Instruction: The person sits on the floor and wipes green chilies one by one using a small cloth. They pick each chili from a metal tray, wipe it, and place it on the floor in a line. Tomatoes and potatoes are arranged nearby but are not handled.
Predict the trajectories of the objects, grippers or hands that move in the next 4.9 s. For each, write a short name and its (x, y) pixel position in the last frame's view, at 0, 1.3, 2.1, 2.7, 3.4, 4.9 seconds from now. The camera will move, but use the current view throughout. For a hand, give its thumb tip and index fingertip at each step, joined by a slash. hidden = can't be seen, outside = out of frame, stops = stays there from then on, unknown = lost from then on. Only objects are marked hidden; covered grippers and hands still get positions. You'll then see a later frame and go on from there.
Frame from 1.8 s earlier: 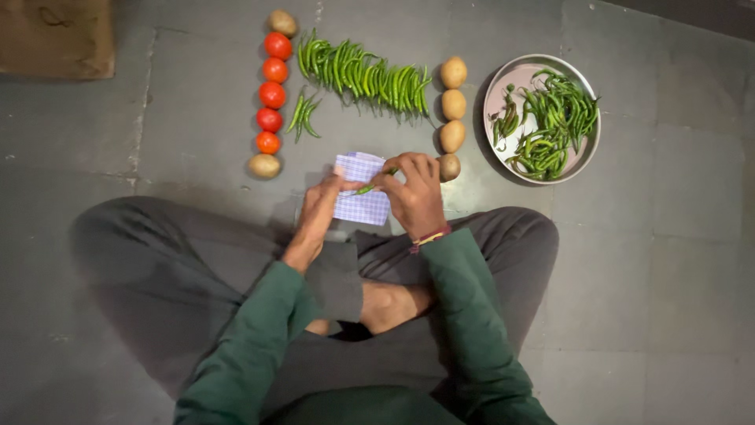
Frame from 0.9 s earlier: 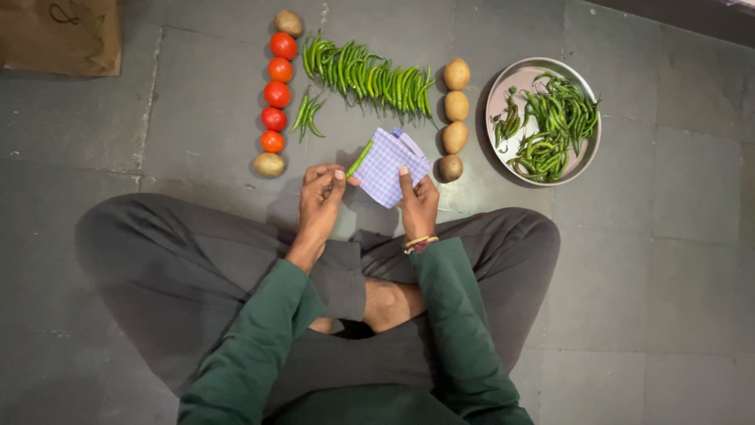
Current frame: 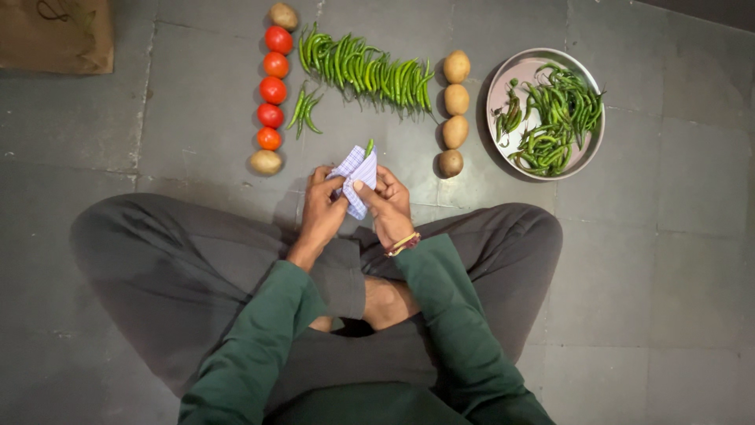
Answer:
purple checkered cloth: (357, 178) (385, 168) (388, 165) (361, 178) (385, 172) (364, 168)
green chili: (368, 150) (372, 182) (370, 177) (371, 157) (366, 181) hidden
left hand: (345, 195)/(348, 183) (365, 188)/(366, 201) (346, 175)/(353, 178) (350, 190)/(356, 195) (365, 189)/(362, 183) (354, 192)/(357, 197)
right hand: (359, 186)/(361, 164) (394, 161)/(399, 151) (403, 167)/(403, 151) (358, 185)/(359, 167) (387, 165)/(392, 153) (365, 178)/(370, 156)

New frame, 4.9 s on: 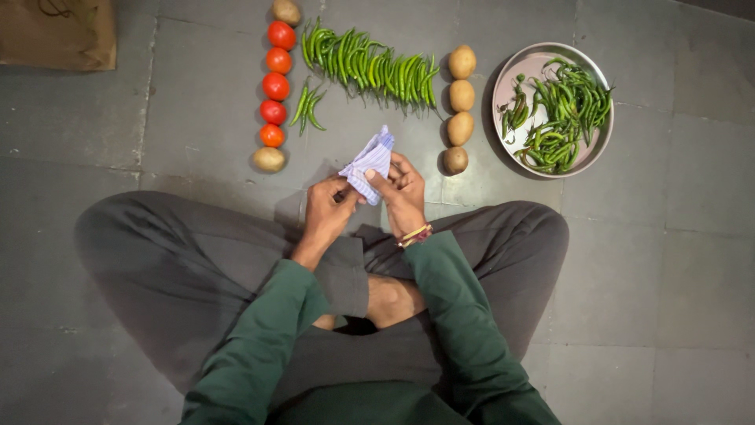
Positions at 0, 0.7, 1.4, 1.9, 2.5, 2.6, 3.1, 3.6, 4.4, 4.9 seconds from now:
purple checkered cloth: (369, 164) (413, 149) (363, 168) (358, 179) (360, 182) (364, 182) (395, 160) (365, 166) (411, 152) (360, 161)
green chili: hidden (378, 166) (361, 147) (342, 157) (333, 163) (334, 164) (323, 160) (349, 172) (374, 164) (367, 149)
left hand: (359, 188)/(362, 193) (360, 178)/(358, 178) (355, 186)/(350, 185) (345, 166)/(341, 167) (328, 162)/(329, 165) (324, 160)/(328, 161) (309, 154)/(319, 148) (344, 166)/(338, 161) (358, 178)/(359, 171) (354, 178)/(350, 175)
right hand: (370, 174)/(375, 152) (414, 155)/(423, 145) (367, 174)/(363, 163) (359, 183)/(357, 172) (359, 187)/(360, 174) (362, 185)/(362, 173) (399, 158)/(394, 155) (373, 171)/(355, 162) (416, 152)/(407, 143) (370, 177)/(356, 176)

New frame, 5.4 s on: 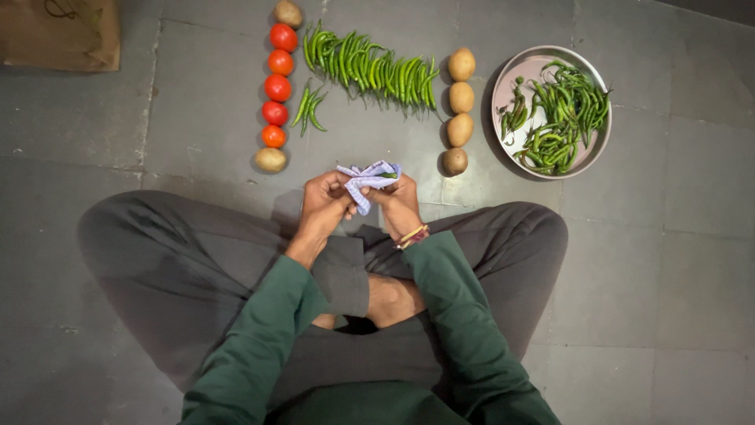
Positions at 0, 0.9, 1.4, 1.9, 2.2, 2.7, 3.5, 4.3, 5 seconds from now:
purple checkered cloth: (368, 182) (400, 160) (427, 176) (370, 196) (363, 195) (338, 159) (321, 151) (367, 172) (363, 178)
green chili: (385, 176) (376, 174) (360, 157) (350, 174) (350, 166) (329, 111) (312, 104) (327, 108) (327, 108)
left hand: (361, 188)/(360, 188) (364, 189)/(363, 191) (341, 174)/(340, 179) (337, 176)/(333, 184) (317, 156)/(328, 173) (300, 152)/(310, 165) (302, 148)/(312, 161) (349, 170)/(346, 178) (346, 181)/(329, 157)
right hand: (362, 190)/(363, 181) (400, 161)/(407, 157) (443, 146)/(431, 146) (359, 181)/(358, 164) (354, 176)/(357, 168) (330, 126)/(336, 123) (312, 116)/(322, 120) (370, 174)/(370, 152) (541, 127)/(544, 128)

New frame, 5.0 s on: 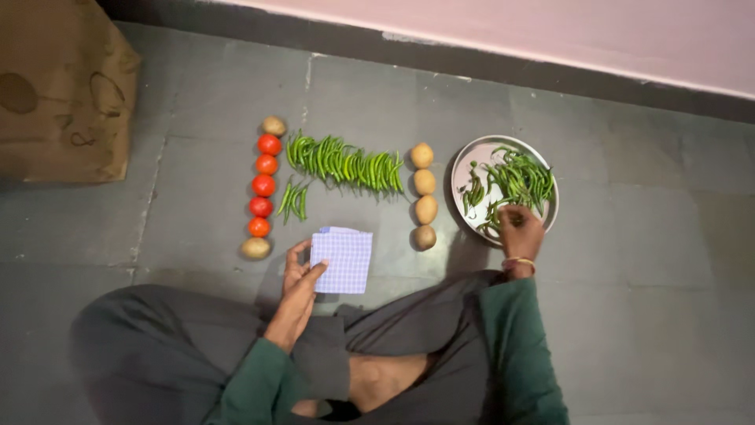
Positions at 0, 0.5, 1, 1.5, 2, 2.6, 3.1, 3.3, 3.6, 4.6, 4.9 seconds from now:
purple checkered cloth: (342, 260) (347, 260) (349, 257) (357, 262) (362, 271) (364, 254) (354, 258) (357, 262) (353, 267) (369, 257) (371, 258)
green chili: hidden hidden (539, 173) (409, 251) (353, 256) (352, 252) hidden hidden hidden (342, 240) (345, 245)
left hand: (326, 263)/(311, 241) (332, 259)/(321, 239) (335, 257)/(315, 232) (347, 265)/(355, 257) (353, 268)/(360, 267) (353, 268)/(355, 264) (342, 271)/(340, 261) (340, 255)/(336, 254) (335, 253)/(339, 250) (320, 243)/(328, 248) (329, 253)/(335, 244)
right hand: (501, 209)/(504, 209) (498, 179)/(497, 173) (538, 159)/(539, 153) (418, 241)/(417, 234) (375, 259)/(394, 243) (384, 258)/(374, 258) (355, 263)/(357, 247) (356, 263)/(358, 248) (354, 264)/(354, 249) (369, 250)/(373, 240) (371, 251)/(374, 242)

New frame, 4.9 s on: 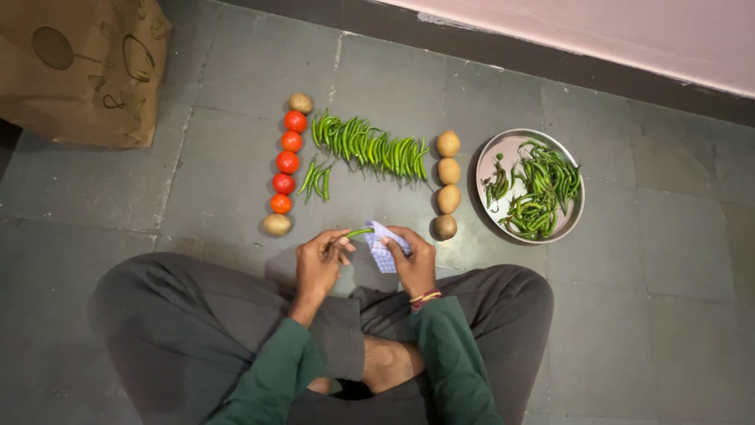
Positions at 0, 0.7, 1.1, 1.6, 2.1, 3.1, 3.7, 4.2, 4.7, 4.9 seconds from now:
purple checkered cloth: (386, 247) (356, 231) (368, 237) (380, 234) (427, 215) (374, 233) (405, 222) (368, 226) (372, 234) (375, 234)
green chili: (360, 233) (365, 230) (381, 232) (369, 245) (370, 228) hidden (382, 236) (356, 222) hidden hidden
left hand: (344, 240)/(350, 231) (352, 238)/(356, 251) (360, 246)/(359, 258) (366, 248)/(362, 259) (354, 243)/(355, 246) (368, 252)/(369, 260) (369, 253)/(367, 261) (356, 240)/(365, 253) (361, 255)/(367, 257) (366, 256)/(369, 259)
right hand: (386, 239)/(389, 230) (363, 251)/(365, 226) (371, 247)/(374, 234) (384, 239)/(393, 227) (440, 219)/(440, 205) (381, 234)/(385, 219) (413, 222)/(420, 216) (379, 238)/(369, 229) (375, 239)/(377, 224) (379, 237)/(382, 222)

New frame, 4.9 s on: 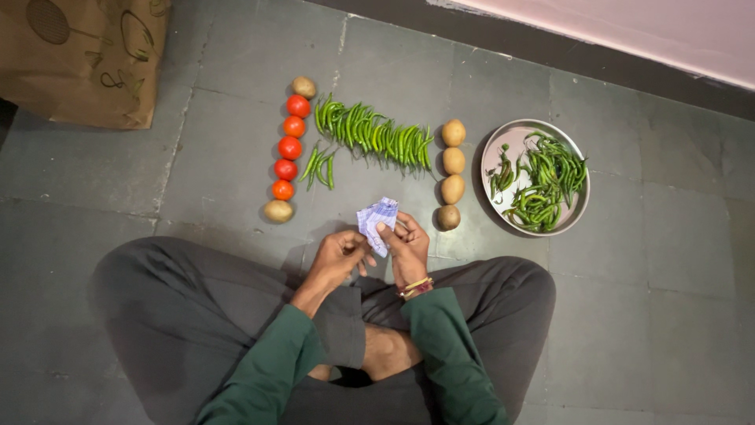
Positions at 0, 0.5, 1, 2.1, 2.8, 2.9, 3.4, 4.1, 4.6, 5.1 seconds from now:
purple checkered cloth: (377, 223) (388, 219) (411, 211) (385, 220) (407, 213) (412, 212) (365, 223) (376, 227) (385, 222) (392, 221)
green chili: hidden hidden (385, 231) (377, 245) (393, 248) (394, 242) (357, 201) hidden hidden (380, 241)
left hand: (368, 245)/(371, 248) (377, 248)/(373, 256) (377, 250)/(373, 255) (376, 249)/(376, 262) (385, 267)/(381, 277) (381, 262)/(376, 271) (361, 235)/(368, 244) (367, 249)/(370, 247) (376, 249)/(374, 251) (379, 252)/(374, 256)
right hand: (382, 226)/(385, 211) (391, 222)/(396, 207) (414, 215)/(421, 205) (392, 222)/(390, 208) (413, 214)/(413, 203) (420, 211)/(419, 200) (376, 231)/(367, 214) (377, 228)/(384, 211) (386, 223)/(392, 207) (393, 220)/(400, 205)

